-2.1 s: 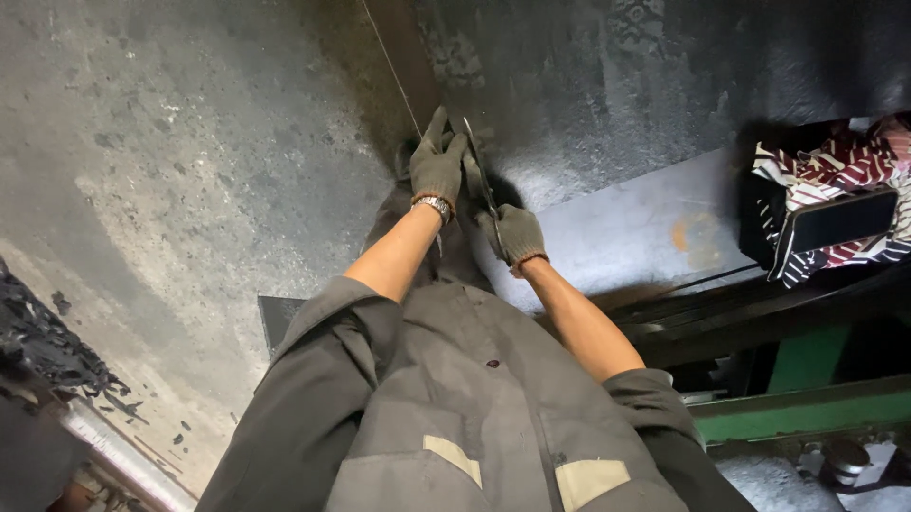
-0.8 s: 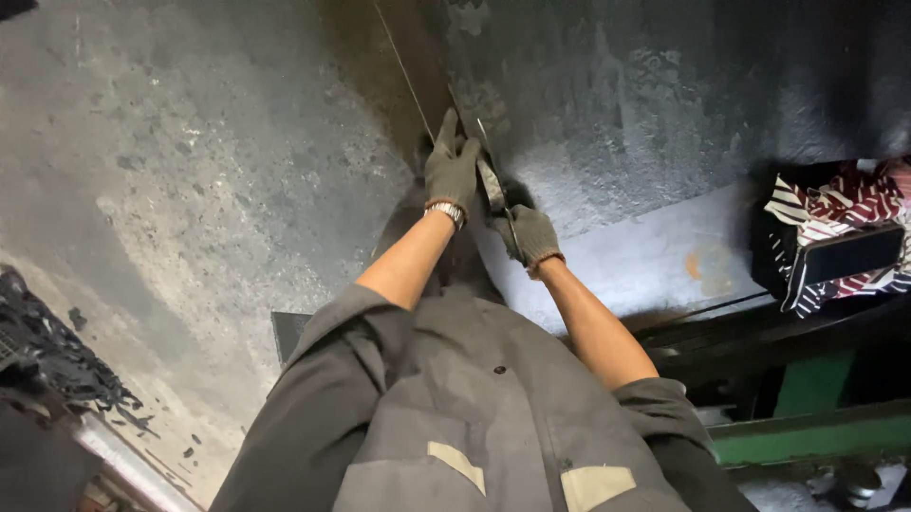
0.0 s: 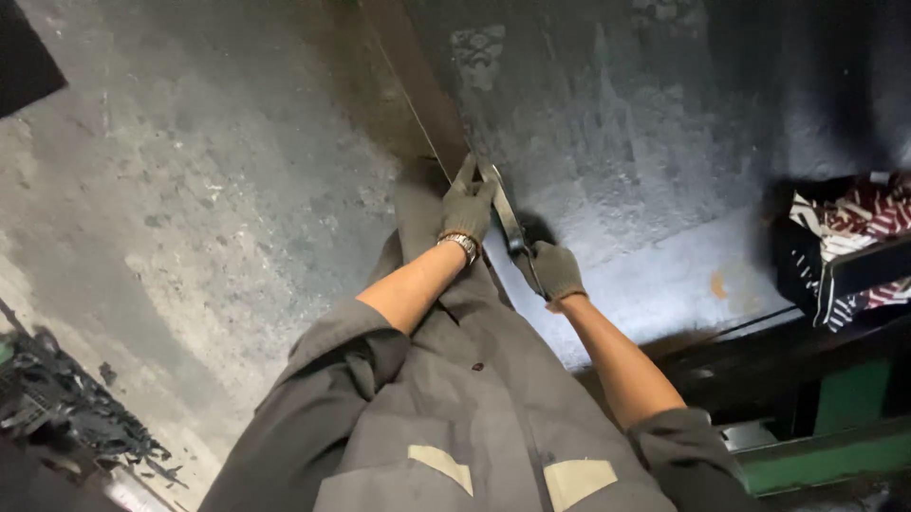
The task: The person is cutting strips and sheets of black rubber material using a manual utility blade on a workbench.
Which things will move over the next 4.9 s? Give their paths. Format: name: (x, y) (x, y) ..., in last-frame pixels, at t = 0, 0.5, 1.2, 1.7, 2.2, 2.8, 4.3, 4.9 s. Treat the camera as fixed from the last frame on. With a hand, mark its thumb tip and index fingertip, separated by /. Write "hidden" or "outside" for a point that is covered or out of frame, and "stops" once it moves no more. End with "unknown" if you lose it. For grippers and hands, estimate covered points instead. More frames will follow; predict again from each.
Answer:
long-bladed metal cutting tool: (517, 225) (510, 201) (501, 217) (503, 222) (497, 198) (516, 209) (498, 198) (492, 170)
narrow black rubber strip: (505, 213) (504, 206) (496, 221) (495, 220) (496, 218) (507, 236) (492, 215) (492, 209)
left hand: (493, 177)/(473, 152) (499, 192)/(478, 157) (481, 185)/(460, 163) (477, 179)/(451, 149) (484, 186)/(459, 162) (486, 193)/(478, 193) (472, 160)/(460, 156) (478, 169)/(474, 165)
right hand: (520, 252)/(536, 255) (515, 226)/(526, 238) (507, 243)/(517, 244) (510, 248)/(517, 248) (507, 234)/(514, 239) (517, 228)/(520, 234) (500, 224)/(513, 232) (499, 202)/(510, 208)

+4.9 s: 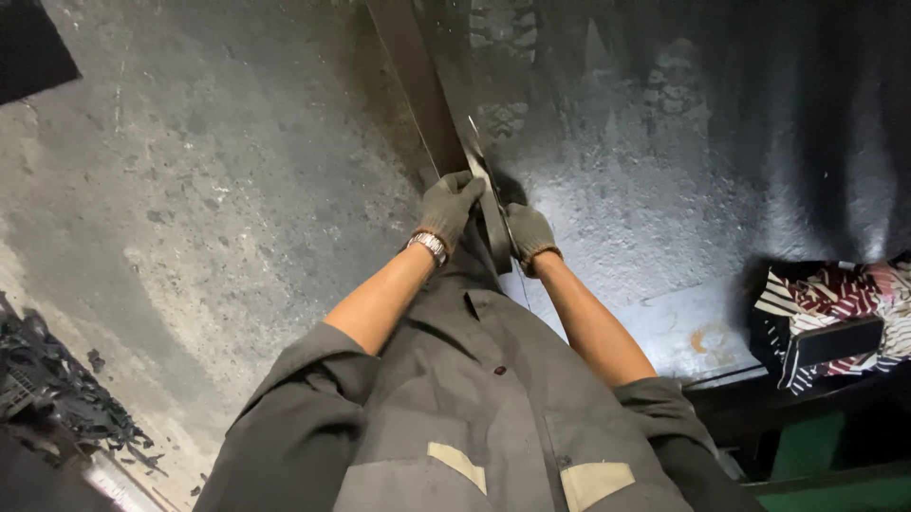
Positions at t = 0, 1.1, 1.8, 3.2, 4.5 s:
long-bladed metal cutting tool: (492, 183) (485, 192) (486, 162) (489, 157) (500, 198)
left hand: (481, 181)/(476, 177) (464, 146)/(445, 124) (476, 156)/(463, 139) (478, 156)/(461, 133) (484, 168)/(464, 141)
right hand: (499, 215)/(509, 221) (483, 218)/(501, 229) (494, 197)/(502, 202) (494, 200)/(507, 206) (502, 225)/(511, 229)

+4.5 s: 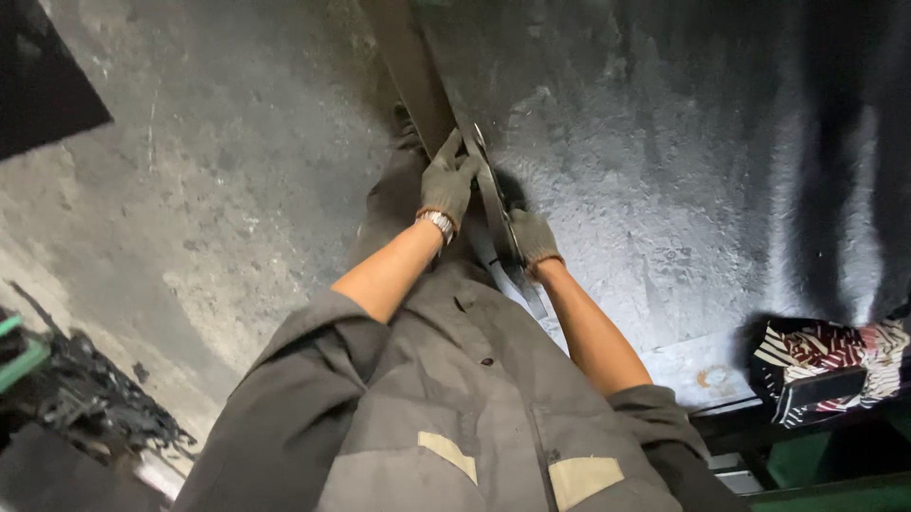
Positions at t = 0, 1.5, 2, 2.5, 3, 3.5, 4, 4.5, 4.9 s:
long-bladed metal cutting tool: (497, 191) (491, 173) (500, 186) (496, 181) (493, 163) (494, 176) (496, 178) (490, 161) (489, 162)
narrow black rubber strip: (495, 220) (492, 217) (493, 211) (491, 211) (487, 220) (487, 211) stops
left hand: (476, 160)/(457, 133) (479, 171)/(460, 145) (473, 144)/(449, 116) (475, 147)/(452, 120) (484, 161)/(471, 140) (464, 126)/(460, 127) (467, 131)/(467, 137) (465, 122)/(458, 123) (461, 116)/(456, 115)
right hand: (499, 218)/(509, 223) (498, 208)/(508, 215) (495, 209)/(511, 218) (499, 210)/(513, 218) (498, 190)/(510, 200) (495, 201)/(508, 209) (496, 201)/(513, 209) (494, 190)/(507, 199) (490, 189)/(506, 201)

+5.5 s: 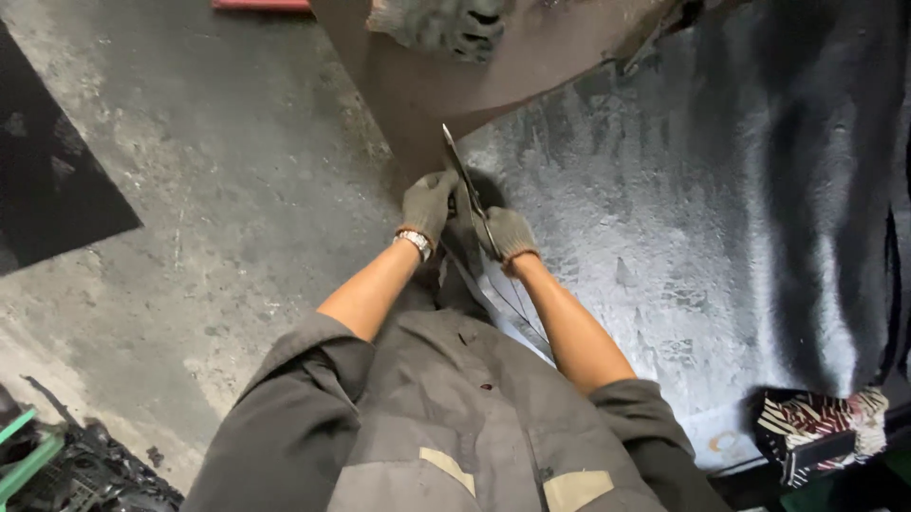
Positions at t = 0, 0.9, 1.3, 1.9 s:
long-bladed metal cutting tool: (468, 186) (559, 209) (557, 52) hidden
narrow black rubber strip: (467, 242) (513, 288) (517, 184) (502, 66)
left hand: (453, 172)/(456, 176) (480, 204)/(482, 194) (491, 226)/(500, 211) (324, 206)/(329, 196)
right hand: (476, 219)/(492, 227) (519, 250)/(512, 214) (515, 146)/(511, 131) outside

